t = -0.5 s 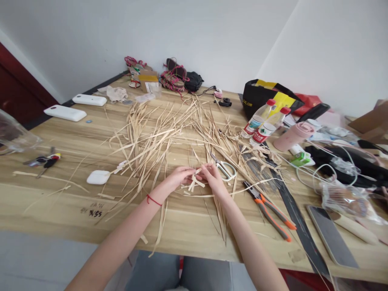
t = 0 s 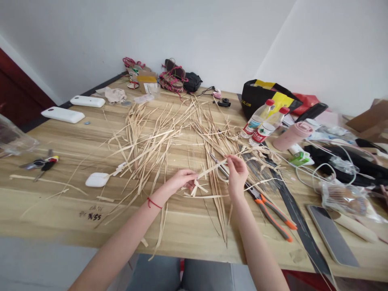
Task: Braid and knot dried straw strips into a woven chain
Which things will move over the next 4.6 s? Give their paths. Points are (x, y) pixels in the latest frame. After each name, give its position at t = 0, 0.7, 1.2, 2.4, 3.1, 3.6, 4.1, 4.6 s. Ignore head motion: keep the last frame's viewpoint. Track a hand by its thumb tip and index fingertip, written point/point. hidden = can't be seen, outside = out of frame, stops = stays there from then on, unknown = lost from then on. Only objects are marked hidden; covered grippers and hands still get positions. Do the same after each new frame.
woven straw chain: (196, 183) (198, 182) (199, 181) (203, 178) (202, 175) (202, 175) (202, 174) (199, 174)
left hand: (200, 177)/(199, 181) (199, 176)/(199, 180) (199, 178)/(200, 176) (200, 181)/(199, 173) stops
right hand: (230, 160)/(232, 158) (236, 160)/(236, 159) (220, 167)/(217, 165) (219, 167)/(216, 167) (223, 166)/(220, 167) (224, 167)/(221, 169) (216, 169)/(212, 169) (205, 175)/(199, 170)

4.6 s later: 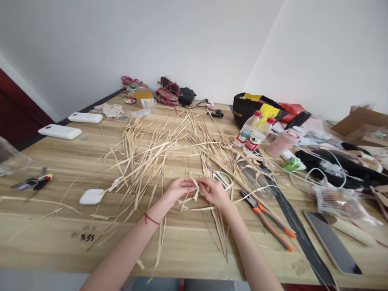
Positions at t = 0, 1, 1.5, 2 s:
left hand: (196, 190)/(194, 182) (192, 182)/(192, 184) (191, 195)/(184, 198) (189, 180)/(190, 186)
right hand: (202, 186)/(196, 180) (198, 185)/(197, 177) (200, 182)/(200, 174) (200, 183)/(199, 177)

